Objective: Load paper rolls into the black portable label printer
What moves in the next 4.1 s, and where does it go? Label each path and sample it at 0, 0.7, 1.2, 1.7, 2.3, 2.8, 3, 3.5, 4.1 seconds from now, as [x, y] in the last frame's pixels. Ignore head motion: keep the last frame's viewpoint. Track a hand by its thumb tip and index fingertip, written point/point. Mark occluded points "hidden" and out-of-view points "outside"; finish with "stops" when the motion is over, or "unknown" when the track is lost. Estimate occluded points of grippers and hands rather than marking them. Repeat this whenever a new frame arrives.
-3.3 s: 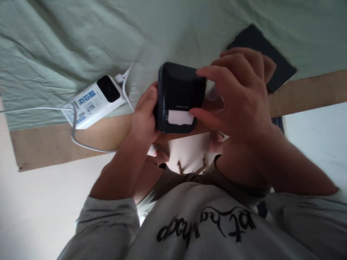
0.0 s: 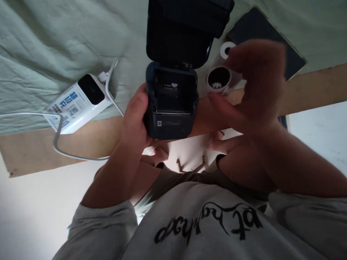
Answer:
black portable label printer: [172, 100] [170, 101] [171, 101] [172, 100] [167, 100] [166, 99] [166, 99] [166, 96] [165, 96]
white paper roll with wide black core: [218, 82] [180, 79] [169, 102] hidden hidden hidden hidden hidden hidden
left hand: [141, 86]/[163, 86] [154, 102]/[159, 87] unknown
right hand: [215, 95]/[222, 61] [179, 91]/[178, 79] [173, 128]/[179, 116] [214, 84]/[211, 73] [174, 104]/[204, 110] [174, 104]/[202, 110] [173, 103]/[201, 109] [176, 100]/[199, 107] [177, 115]/[206, 109]

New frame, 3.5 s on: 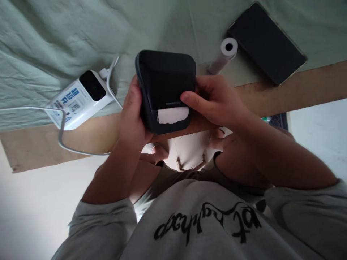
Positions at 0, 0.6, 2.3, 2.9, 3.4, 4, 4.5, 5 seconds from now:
black portable label printer: [167, 92] [166, 92] [171, 96] stops
white paper roll with narrow core: [223, 55] [223, 55] [223, 55] [223, 55] [223, 55] [223, 55] [231, 54] hidden
white paper roll with wide black core: hidden hidden [292, 28] [225, 79] [215, 85] stops
left hand: [129, 80]/[156, 73] [132, 76]/[152, 82] [147, 84]/[163, 82] [145, 89]/[162, 86] [145, 86]/[164, 86] [143, 86]/[161, 87] [144, 86]/[163, 85] [145, 91]/[162, 85]
right hand: [176, 96]/[199, 103] [177, 111]/[206, 105] [256, 48]/[246, 17] [216, 94]/[221, 66] [207, 100]/[209, 69] [228, 71]/[223, 32] [223, 73]/[223, 40] unknown

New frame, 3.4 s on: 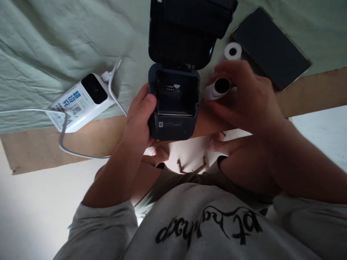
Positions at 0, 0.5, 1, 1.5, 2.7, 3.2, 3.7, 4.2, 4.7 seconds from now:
white paper roll with narrow core: [230, 54] [230, 54] [235, 59] hidden [178, 111] hidden hidden hidden hidden
left hand: [148, 90]/[167, 90] [146, 91]/[164, 91] [147, 91]/[166, 89] [148, 95]/[165, 89] [174, 131]/[153, 70] [166, 119]/[155, 84] [168, 113]/[159, 91] [171, 110]/[160, 90] [169, 113]/[159, 92]
right hand: [210, 104]/[213, 74] [231, 76]/[228, 37] [227, 77]/[227, 45] unknown

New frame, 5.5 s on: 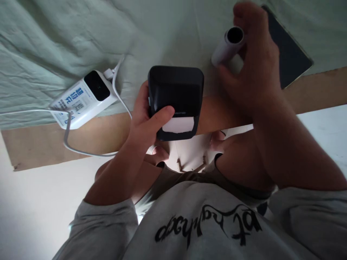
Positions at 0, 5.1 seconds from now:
left hand: [172, 108]/[162, 88] [164, 99]/[166, 74]

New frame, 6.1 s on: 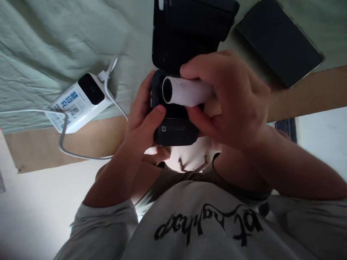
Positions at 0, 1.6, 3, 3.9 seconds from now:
black portable label printer: [176, 107] [173, 107] [173, 106] [169, 100]
left hand: [162, 115]/[160, 78] [166, 128]/[154, 85] [170, 115]/[160, 90] unknown
right hand: [197, 100]/[176, 69] [255, 56]/outside unknown

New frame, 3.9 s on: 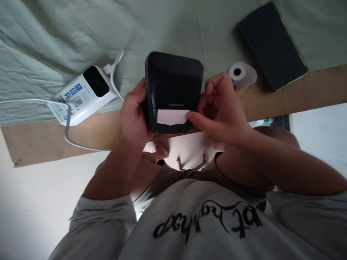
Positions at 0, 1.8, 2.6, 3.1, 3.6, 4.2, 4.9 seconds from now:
black portable label printer: [173, 92] [175, 94] [176, 94] [176, 93] [176, 93] [187, 97] [189, 96]
white paper roll with narrow core: [237, 75] [237, 75] [237, 75] [220, 82] [223, 73] [204, 86] [190, 99]
white paper roll with wide black core: hidden [276, 20] [249, 38] stops
right hand: [188, 117]/[207, 101] [290, 10]/outside [237, 80]/[247, 52] [218, 95]/[223, 57] [222, 92]/[229, 49] [205, 104]/[213, 84] [191, 119]/[196, 116]

